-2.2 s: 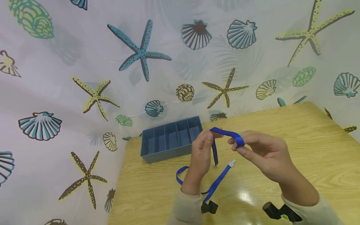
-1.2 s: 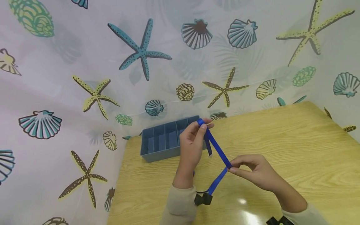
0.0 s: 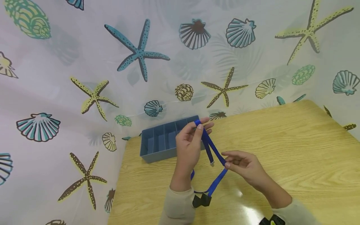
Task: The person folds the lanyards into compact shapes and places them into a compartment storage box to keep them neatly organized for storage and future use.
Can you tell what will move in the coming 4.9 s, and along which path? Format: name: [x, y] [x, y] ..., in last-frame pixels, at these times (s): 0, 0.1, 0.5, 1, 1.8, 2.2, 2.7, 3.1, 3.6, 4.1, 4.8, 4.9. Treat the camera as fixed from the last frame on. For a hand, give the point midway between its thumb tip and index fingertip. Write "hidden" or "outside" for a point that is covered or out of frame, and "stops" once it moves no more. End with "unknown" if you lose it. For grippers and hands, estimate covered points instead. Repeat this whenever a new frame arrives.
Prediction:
left hand: [205, 124] [205, 124] [211, 125] [215, 125] [212, 126] [208, 133] [209, 134] [210, 133] [213, 130] [211, 128] [214, 131] [214, 131]
right hand: [223, 160] [222, 161] [219, 159] [216, 160] [219, 159] [222, 158] [224, 161] [224, 161] [225, 159] stops

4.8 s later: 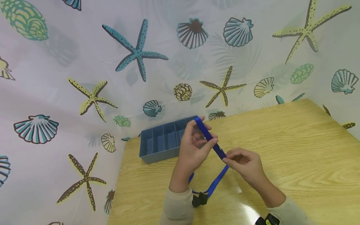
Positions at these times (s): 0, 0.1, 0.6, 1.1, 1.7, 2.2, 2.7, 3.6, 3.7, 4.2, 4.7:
left hand: [211, 129] [211, 129] [205, 126] [202, 124] [205, 123] [208, 125] [205, 125] [205, 126] [206, 127] [210, 128] [211, 129]
right hand: [225, 158] [225, 157] [224, 155] [228, 149] [226, 153] [224, 156] [224, 156] [222, 155] stops

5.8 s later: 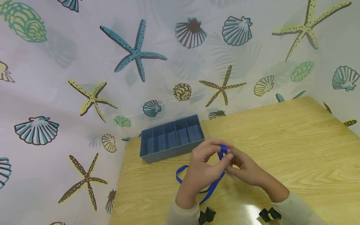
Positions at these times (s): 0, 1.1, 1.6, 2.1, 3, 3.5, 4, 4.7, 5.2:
blue lanyard with white clip: [223, 155] [232, 147] [232, 148] [233, 148] [234, 149] [232, 152] [235, 155] stops
left hand: [229, 155] [232, 158] [228, 158] [228, 156] [228, 157] [229, 158] [232, 162] [230, 157] [234, 161]
right hand: [220, 154] [230, 144] [231, 145] [232, 146] stops

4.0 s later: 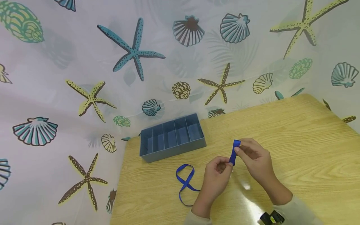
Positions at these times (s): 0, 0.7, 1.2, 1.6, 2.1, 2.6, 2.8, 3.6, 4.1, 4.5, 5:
right hand: [234, 147] [233, 145] [232, 146] [232, 146] [233, 145] [233, 145] [233, 144] [229, 148] [227, 148] [227, 149] [231, 147]

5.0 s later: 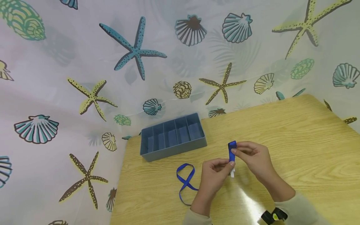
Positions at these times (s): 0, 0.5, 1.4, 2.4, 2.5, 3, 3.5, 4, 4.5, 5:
right hand: [232, 147] [233, 148] [232, 150] [233, 155] [233, 155] [235, 156] [232, 153] [231, 153] [230, 151] [230, 150]

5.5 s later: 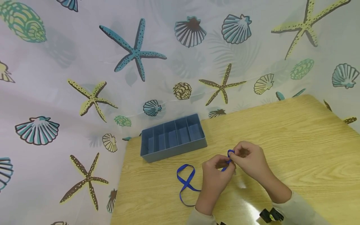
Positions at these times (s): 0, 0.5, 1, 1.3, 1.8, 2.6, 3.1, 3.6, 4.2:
blue lanyard with white clip: [230, 157] [229, 158] [224, 156] [222, 157] [223, 159] [223, 158] [224, 156] [224, 156] [221, 156]
left hand: [232, 160] [232, 159] [226, 156] [224, 154] [225, 154] [224, 153] [226, 154] [226, 151] [223, 153]
right hand: [230, 153] [228, 154] [225, 155] [226, 161] [226, 163] [225, 160] [226, 156] [225, 156] [222, 157]

